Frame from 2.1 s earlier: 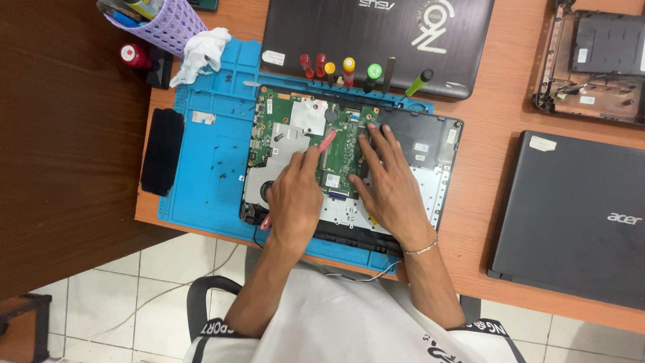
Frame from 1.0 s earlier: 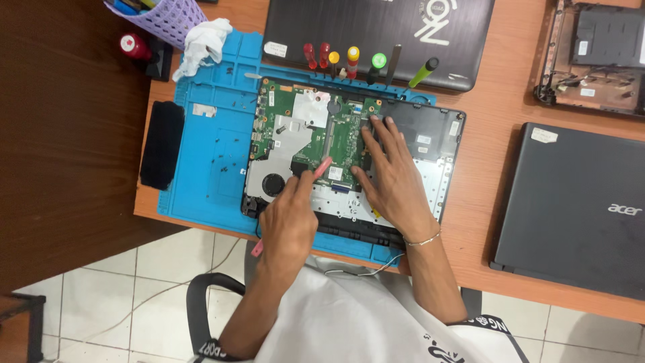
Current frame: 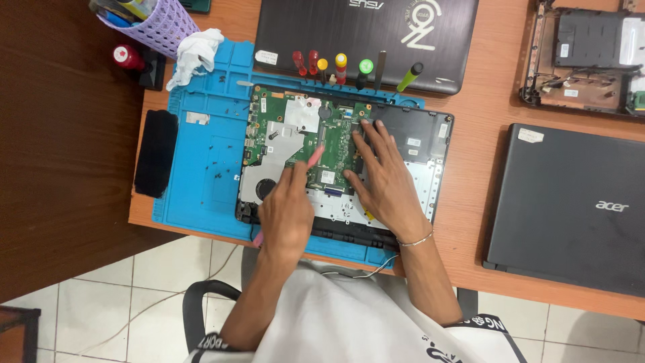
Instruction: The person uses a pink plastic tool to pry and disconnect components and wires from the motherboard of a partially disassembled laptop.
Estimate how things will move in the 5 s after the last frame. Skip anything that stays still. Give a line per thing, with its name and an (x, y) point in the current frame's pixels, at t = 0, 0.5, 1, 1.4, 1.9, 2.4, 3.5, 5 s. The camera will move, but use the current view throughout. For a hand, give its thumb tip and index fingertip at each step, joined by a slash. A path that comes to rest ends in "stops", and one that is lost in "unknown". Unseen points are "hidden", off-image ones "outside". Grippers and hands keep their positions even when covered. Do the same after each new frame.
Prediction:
pink plastic toothbrush: (289, 196) (296, 184) (288, 200) (283, 205) (286, 215) (287, 218) (270, 205) (308, 164)
left hand: (297, 194)/(302, 172) (306, 177)/(312, 161) (296, 196)/(305, 180) (297, 197)/(302, 184) (296, 201)/(299, 190) (295, 205)/(297, 198) (282, 206)/(297, 191) (318, 170)/(336, 157)
right hand: (345, 175)/(355, 132) (345, 175)/(355, 133) (344, 175)/(356, 133) (344, 175)/(356, 133) (344, 175)/(355, 133) (345, 176)/(354, 134) (343, 199)/(346, 171) (381, 185)/(393, 152)

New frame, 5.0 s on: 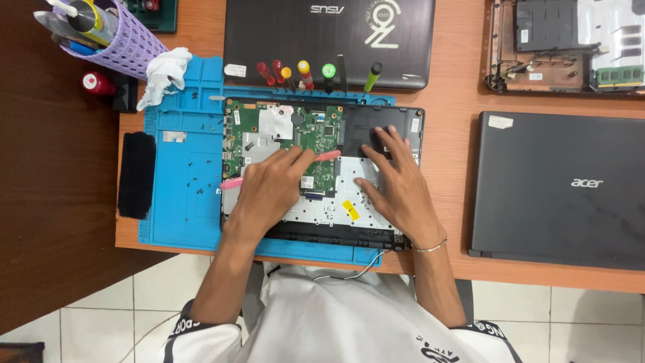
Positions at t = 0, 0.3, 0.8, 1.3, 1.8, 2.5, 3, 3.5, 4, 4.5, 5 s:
pink plastic toothbrush: (281, 169) (283, 154) (280, 148) (288, 155) (299, 141) (308, 126) (311, 132) (304, 131) (302, 131) (317, 126) (311, 132)
left hand: (292, 174)/(308, 160) (294, 160)/(315, 147) (294, 156)/(315, 145) (292, 165)/(327, 143) (304, 144)/(324, 135) (311, 129)/(336, 116) (313, 127)/(334, 117) (313, 129)/(329, 117) (311, 128)/(329, 116) (318, 129)/(336, 114) (317, 133)/(338, 114)
right hand: (356, 182)/(363, 148) (359, 180)/(366, 147) (360, 180)/(368, 146) (367, 168)/(380, 125) (371, 165)/(386, 125) (372, 164)/(386, 124) (374, 165)/(387, 125) (374, 164)/(387, 125) (374, 163)/(386, 126) (376, 163)/(389, 125) (377, 162)/(392, 124)

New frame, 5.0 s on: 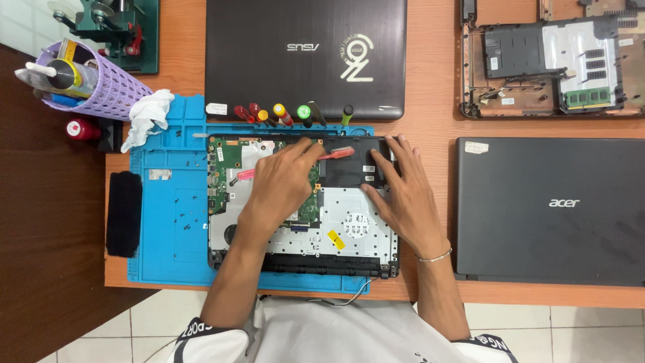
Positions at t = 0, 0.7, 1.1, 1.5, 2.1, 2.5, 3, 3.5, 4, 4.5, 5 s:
pink plastic toothbrush: (295, 163) (318, 161) (323, 161) (336, 158) (333, 160) (341, 159) (334, 165) (340, 168) (350, 159) (355, 157) (361, 153)
left hand: (301, 165)/(321, 145) (324, 163)/(342, 147) (327, 165)/(344, 147) (338, 166)/(356, 147) (340, 163)/(356, 146) (342, 166)/(358, 148) (343, 165)/(353, 154) (347, 171)/(357, 153) (360, 164)/(375, 141) (369, 164)/(379, 143) (378, 163)/(383, 144)
right hand: (362, 188)/(373, 151) (380, 181)/(389, 159) (386, 181)/(400, 161) (390, 178)/(402, 156) (392, 179)/(402, 157) (392, 178)/(401, 156) (392, 178)/(401, 157) (393, 176)/(402, 157) (395, 176)/(403, 161) stops

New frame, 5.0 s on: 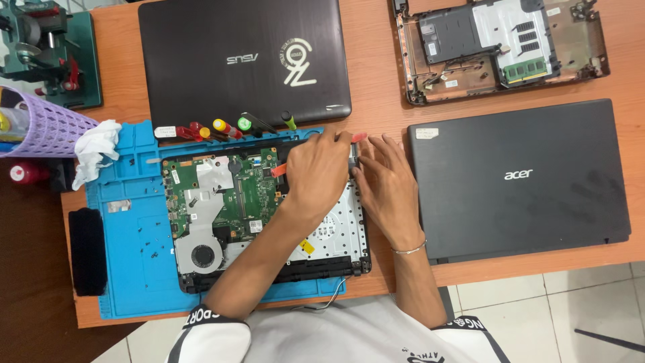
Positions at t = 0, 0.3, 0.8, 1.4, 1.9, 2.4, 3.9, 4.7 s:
pink plastic toothbrush: (319, 154) (317, 150) (271, 180) (242, 195) (249, 185) (222, 193) (211, 196) (247, 188)
left hand: (338, 161)/(340, 142) (335, 162)/(337, 143) (279, 174)/(287, 157) (251, 191)/(257, 172) (256, 183)/(259, 167) (227, 191)/(229, 170) (223, 183)/(227, 172) (257, 189)/(261, 170)
right hand: (356, 171)/(362, 156) (356, 170)/(362, 155) (348, 166)/(361, 139) (344, 168)/(357, 139) (343, 169)/(353, 141) (336, 173)/(340, 145) (298, 199)/(293, 162) (318, 194)/(317, 163)

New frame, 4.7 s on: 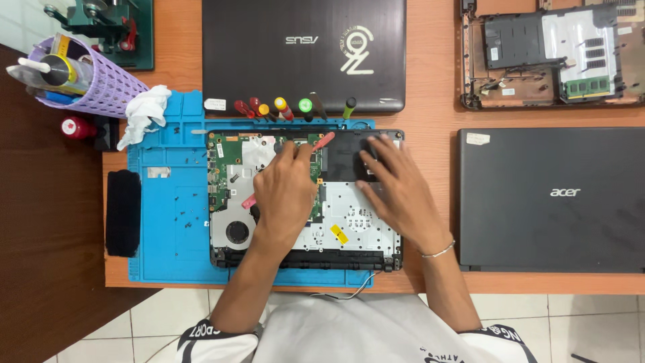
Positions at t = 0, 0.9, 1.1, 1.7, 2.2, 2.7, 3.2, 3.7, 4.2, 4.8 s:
pink plastic toothbrush: (289, 169) (300, 219) (321, 223) (332, 216) (362, 209) (356, 203) (337, 181) (349, 188) (366, 191) (359, 171)
left hand: (299, 171)/(305, 153) (309, 214)/(312, 198) (322, 219)/(327, 200) (341, 215)/(342, 202) (365, 210)/(371, 196) (360, 200)/(374, 183) (350, 171)/(352, 165) (362, 180)/(362, 170) (373, 191)/(380, 172) (367, 166)/(373, 156)
right hand: (359, 186)/(364, 154) (388, 201)/(402, 160) (388, 203)/(401, 162) (398, 197)/(416, 164) (407, 202)/(415, 176) stops

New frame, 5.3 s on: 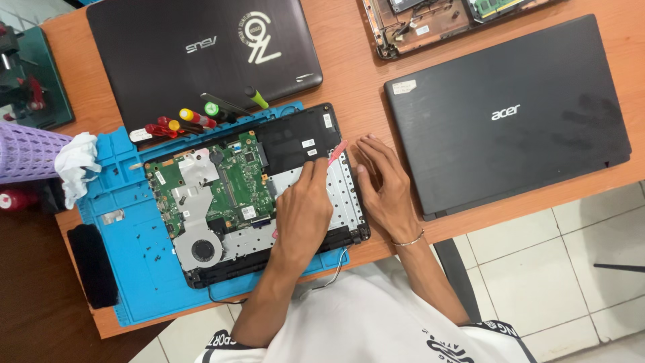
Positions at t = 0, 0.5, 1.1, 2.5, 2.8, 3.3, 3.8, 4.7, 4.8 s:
pink plastic toothbrush: (310, 190) (312, 209) (320, 246) (320, 233) (322, 217) (320, 210) (337, 207) (319, 258) (317, 264)
left hand: (318, 185)/(323, 164) (320, 208)/(328, 190) (328, 241)/(338, 231) (326, 235)/(338, 232) (330, 226)/(348, 223) (331, 219)/(351, 221) (348, 226)/(367, 222) (338, 259)/(343, 254) (334, 265)/(338, 259)
right hand: (362, 166)/(361, 143) (377, 167)/(364, 146) (378, 171)/(363, 154) (393, 215)/(377, 203) stops

